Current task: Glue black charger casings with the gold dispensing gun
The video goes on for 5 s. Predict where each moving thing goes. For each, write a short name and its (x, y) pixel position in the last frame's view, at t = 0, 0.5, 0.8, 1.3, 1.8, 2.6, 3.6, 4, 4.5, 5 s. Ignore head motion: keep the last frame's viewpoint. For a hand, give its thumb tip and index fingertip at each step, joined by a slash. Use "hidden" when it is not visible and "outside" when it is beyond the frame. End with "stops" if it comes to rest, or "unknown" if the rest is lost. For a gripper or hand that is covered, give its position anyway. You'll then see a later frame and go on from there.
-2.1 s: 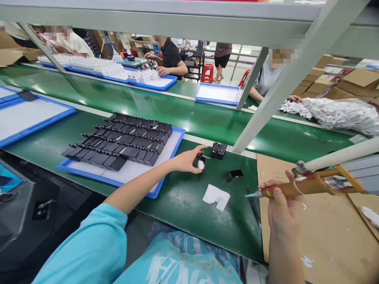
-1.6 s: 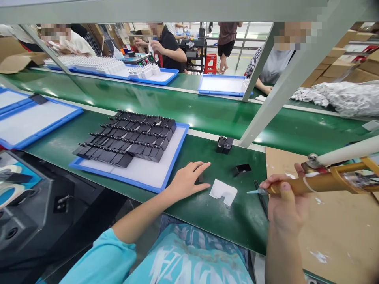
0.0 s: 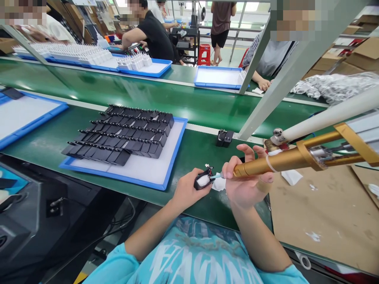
gold dispensing gun: (299, 156) (294, 159) (296, 160) (307, 159) (311, 163) (311, 164) (289, 169) (295, 168) (318, 159) (310, 163)
black charger casing: (203, 180) (208, 180) (208, 181) (199, 175) (202, 176) (203, 178) (150, 163) (126, 155) (132, 159) (132, 159)
black charger casing: (221, 138) (221, 138) (221, 138) (221, 138) (221, 138) (221, 138) (221, 138) (221, 138) (221, 138) (207, 171)
left hand: (210, 185)/(205, 176) (216, 186)/(212, 174) (215, 186)/(211, 175) (206, 183)/(203, 165) (199, 178)/(210, 168) (205, 179)/(208, 174) (156, 162)/(149, 151) (132, 156)/(126, 145) (217, 149)/(221, 127) (204, 180)/(212, 164)
right hand: (270, 170)/(254, 149) (264, 175)/(243, 155) (271, 177)/(247, 150) (285, 174)/(268, 154) (292, 177)/(271, 160) (293, 177)/(274, 159) (296, 177)/(278, 156) (292, 177)/(277, 156) (289, 177)/(276, 159) (290, 177)/(275, 160)

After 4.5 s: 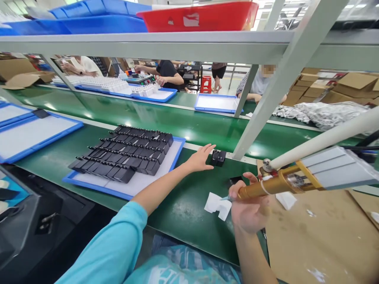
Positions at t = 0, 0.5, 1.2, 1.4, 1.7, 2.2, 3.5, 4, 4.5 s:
gold dispensing gun: (290, 180) (284, 181) (279, 182) (280, 182) (275, 180) (269, 177) (256, 176) (260, 174) (279, 181)
black charger casing: (215, 158) (199, 189) (194, 193) (199, 197) (198, 197) (199, 197) (204, 197) (197, 197) (196, 194)
left hand: (212, 168)/(215, 147) (196, 200)/(206, 183) (198, 199)/(201, 182) (195, 192)/(197, 181) (198, 205)/(199, 188) (200, 204)/(200, 192) (208, 205)/(207, 191) (199, 203)/(202, 188) (201, 195)/(205, 188)
right hand: (268, 196)/(257, 178) (268, 196)/(256, 179) (266, 196)/(257, 178) (264, 195)/(256, 178) (257, 195)/(249, 176) (244, 189)/(243, 170) (237, 191)/(230, 173) (249, 192)/(239, 171) (264, 196)/(255, 180)

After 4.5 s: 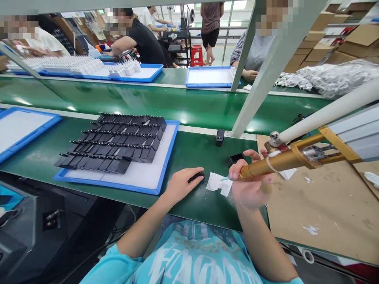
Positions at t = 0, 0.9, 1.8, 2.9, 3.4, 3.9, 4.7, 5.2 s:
gold dispensing gun: (296, 156) (321, 145) (288, 115) (288, 115) (288, 115) (288, 115) hidden hidden
black charger casing: (196, 177) (195, 173) (195, 186) (199, 186) (199, 188) (194, 181) (167, 180) (132, 169)
left hand: (202, 177)/(205, 170) (194, 165)/(200, 165) (198, 190)/(199, 168) (181, 169)/(188, 166) (180, 171)/(187, 166) (203, 188)/(196, 165) (173, 186)/(166, 164) (134, 170)/(133, 158)
right hand: (270, 173)/(259, 157) (270, 162)/(291, 150) (199, 189)/(194, 178) (208, 197)/(199, 184) (206, 195)/(199, 183) (203, 178)/(195, 175) (194, 192)/(191, 178) unknown

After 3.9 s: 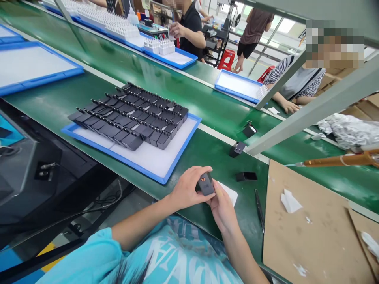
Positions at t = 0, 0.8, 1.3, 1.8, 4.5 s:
black charger casing: (205, 184) (179, 173) (143, 148) (142, 142) hidden
left hand: (214, 194)/(215, 169) (182, 181)/(183, 157) (145, 151)/(149, 139) (147, 145)/(143, 131) unknown
right hand: (215, 183)/(205, 177) (201, 194)/(200, 179) unknown

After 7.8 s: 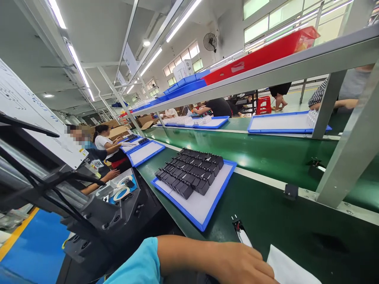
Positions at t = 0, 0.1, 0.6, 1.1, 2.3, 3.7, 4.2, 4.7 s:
black charger casing: hidden hidden hidden outside outside outside outside (324, 181)
blue tray of black chargers: (194, 181) (194, 181) (194, 181) (194, 181) (194, 181) hidden (148, 157) (148, 157)
empty blue tray with white liner: (145, 152) (145, 152) (145, 152) (145, 152) (145, 152) hidden hidden (172, 197)
left hand: outside outside (249, 214)/(253, 215) (210, 200)/(216, 199) (159, 168)/(144, 160) unknown

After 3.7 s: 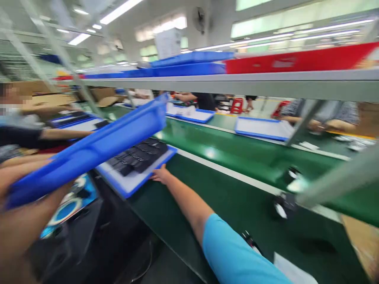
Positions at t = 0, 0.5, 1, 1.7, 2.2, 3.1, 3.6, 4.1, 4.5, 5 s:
black charger casing: (293, 176) (293, 176) (279, 178) (268, 179) (263, 173) (244, 198) (252, 200) (247, 192) (233, 229) (265, 235)
empty blue tray with white liner: hidden hidden (170, 215) (184, 178) (173, 175) (169, 193) (189, 185) stops

